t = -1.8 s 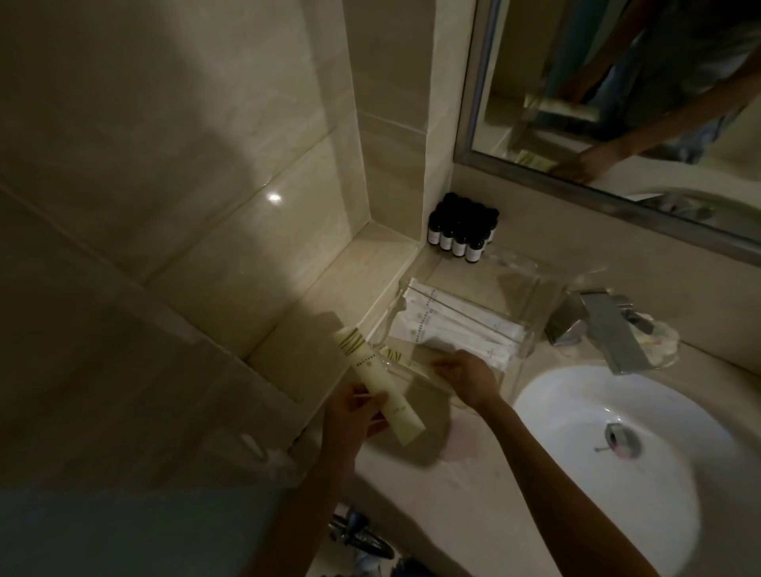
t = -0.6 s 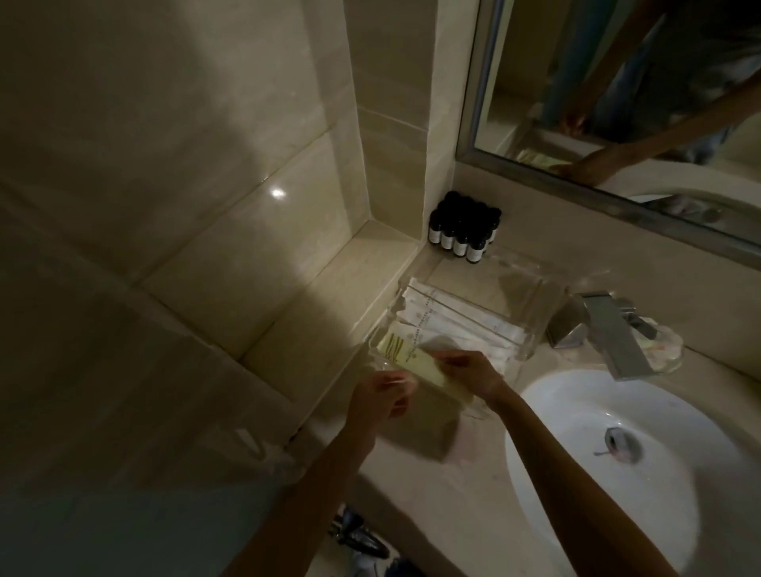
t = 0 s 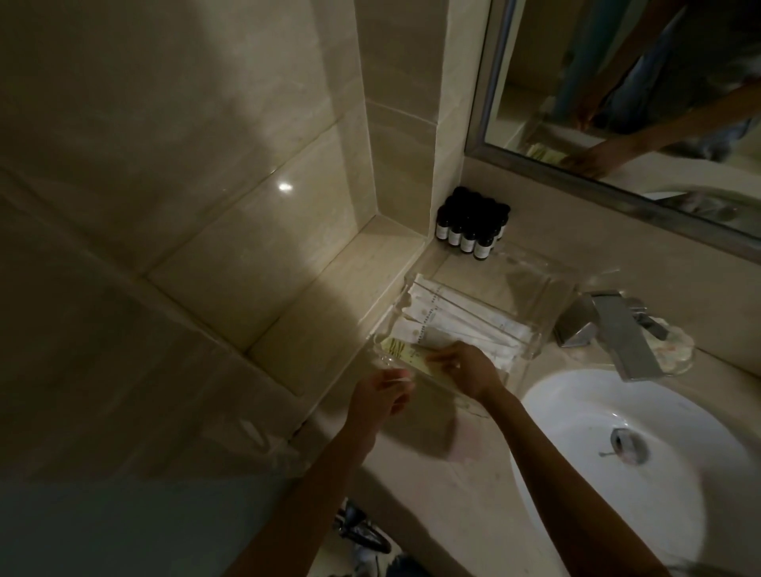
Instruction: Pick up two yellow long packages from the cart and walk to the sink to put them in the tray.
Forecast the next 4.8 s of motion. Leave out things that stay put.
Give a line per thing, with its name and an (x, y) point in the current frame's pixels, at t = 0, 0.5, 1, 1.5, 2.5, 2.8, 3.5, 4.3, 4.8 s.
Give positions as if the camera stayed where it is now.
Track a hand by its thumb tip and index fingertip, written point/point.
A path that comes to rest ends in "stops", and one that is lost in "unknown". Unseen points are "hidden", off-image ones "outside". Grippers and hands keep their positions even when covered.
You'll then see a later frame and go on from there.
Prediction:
left hand: (411, 388)/(408, 380) (406, 388)/(405, 378) (407, 387)/(405, 378) (393, 393)/(396, 384) outside unknown
right hand: (450, 365)/(430, 358) (442, 367)/(419, 342) (441, 348)/(430, 326) (435, 349)/(424, 325) outside unknown

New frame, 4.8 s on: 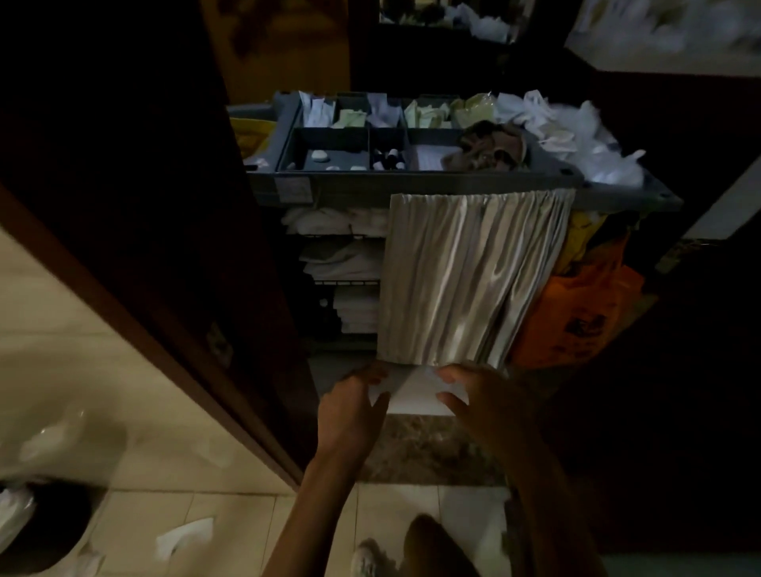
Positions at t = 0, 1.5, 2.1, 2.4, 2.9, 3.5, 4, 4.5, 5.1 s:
long yellow package: hidden (344, 117) (344, 117) (345, 108) (327, 96) (319, 113) (326, 121) (326, 119) (333, 124)
left hand: (387, 387)/(388, 366) (338, 129)/(337, 123) (326, 121)/(325, 115) (328, 121)/(329, 118) (320, 107)/(332, 111) (323, 118)/(325, 117) (329, 124)/(327, 124) (324, 120)/(328, 123) (336, 123)/(339, 130)
right hand: (437, 389)/(433, 365) (371, 119)/(369, 119) (337, 137)/(338, 117) (339, 125)/(337, 128) (330, 111)/(323, 109) (350, 108)/(352, 108) (356, 126)/(355, 113) (351, 113)/(360, 102) (349, 126)/(349, 121)

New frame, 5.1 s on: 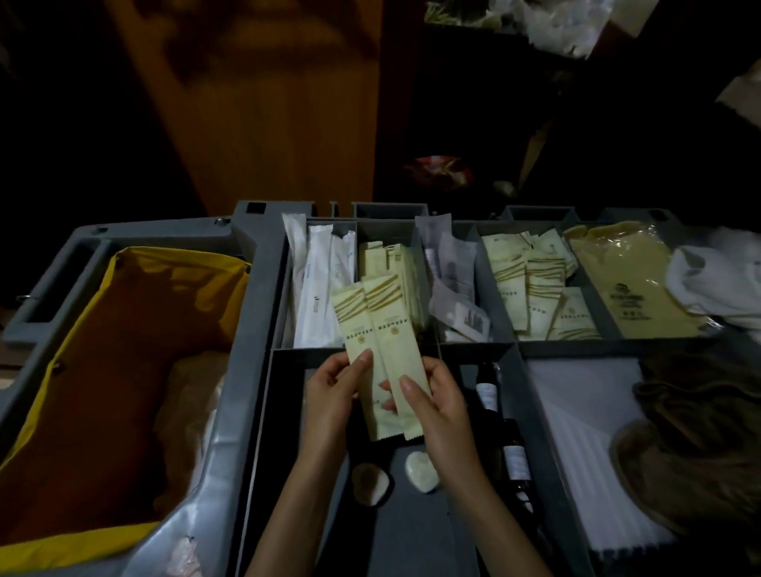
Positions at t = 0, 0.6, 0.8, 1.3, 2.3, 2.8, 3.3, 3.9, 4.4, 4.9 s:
long yellow package: (361, 360) (628, 494) outside hidden hidden hidden hidden hidden hidden hidden
long yellow package: (398, 353) (707, 520) outside hidden hidden hidden hidden hidden hidden hidden
left hand: (367, 354)/(371, 357) (639, 491)/(632, 467) outside unknown
right hand: (402, 379)/(401, 365) (716, 569)/(725, 553) outside unknown

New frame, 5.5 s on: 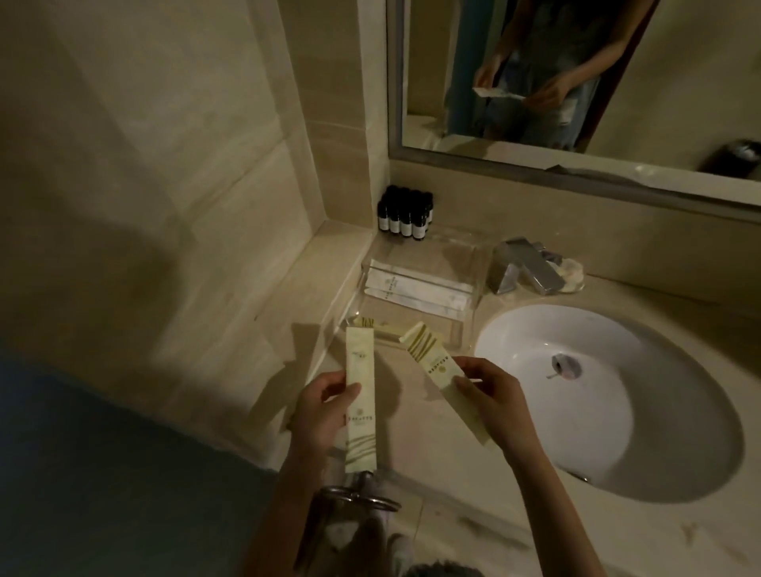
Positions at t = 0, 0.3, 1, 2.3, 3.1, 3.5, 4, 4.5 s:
long yellow package: (360, 399) (375, 328) (396, 294) (353, 299) (351, 307) (352, 311) (361, 308) (376, 295)
long yellow package: (448, 381) (449, 308) (459, 289) (407, 282) (399, 320) (393, 322) (390, 319) (403, 320)
left hand: (357, 390)/(353, 381) (373, 319)/(373, 308) (390, 289)/(389, 286) (348, 287)/(343, 281) (346, 296)/(345, 290) (347, 297)/(346, 291) (356, 298)/(354, 288) (366, 284)/(373, 275)
right hand: (459, 377)/(447, 362) (458, 309)/(450, 295) (468, 294)/(461, 282) (409, 280)/(401, 279) (405, 315)/(394, 315) (399, 320)/(393, 318) (393, 325)/(388, 323) (424, 288)/(421, 262)

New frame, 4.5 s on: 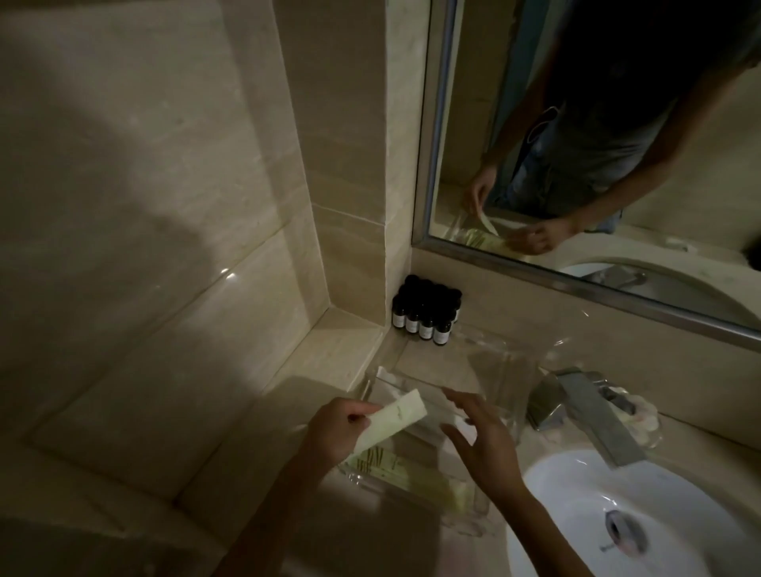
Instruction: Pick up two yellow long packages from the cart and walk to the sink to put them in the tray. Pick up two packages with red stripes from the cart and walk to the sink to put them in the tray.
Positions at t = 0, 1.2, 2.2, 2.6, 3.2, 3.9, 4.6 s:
long yellow package: (378, 426) (408, 471) (403, 476) (405, 475) (410, 483) stops
left hand: (366, 415)/(377, 399) (388, 445)/(396, 440) (391, 453)/(394, 449) (389, 457)/(394, 448) (401, 485)/(408, 464) outside outside
right hand: (441, 429)/(441, 393) (429, 479)/(431, 463) (418, 495)/(415, 469) (420, 494)/(421, 469) (445, 507)/(441, 490) outside outside

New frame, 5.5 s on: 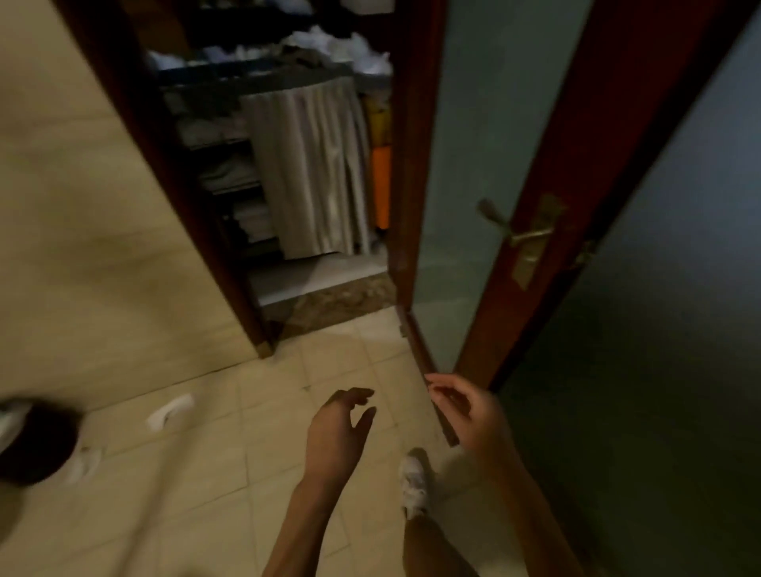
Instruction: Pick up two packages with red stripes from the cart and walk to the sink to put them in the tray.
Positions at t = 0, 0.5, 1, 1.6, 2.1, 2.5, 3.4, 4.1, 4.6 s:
left hand: (374, 406)/(375, 388) (337, 246)/(335, 237) (308, 203)/(307, 196) (267, 132)/(269, 133) (263, 114)/(263, 110) (276, 70)/(277, 64) (240, 58)/(240, 51) (223, 59)/(223, 52) (220, 56)/(221, 50)
right hand: (434, 395)/(427, 383) (372, 232)/(367, 223) (337, 193)/(335, 191) (272, 114)/(276, 126) (274, 105)/(273, 107) (285, 71)/(284, 72) (258, 54)/(256, 56) (230, 58)/(230, 56) (233, 59)/(229, 57)

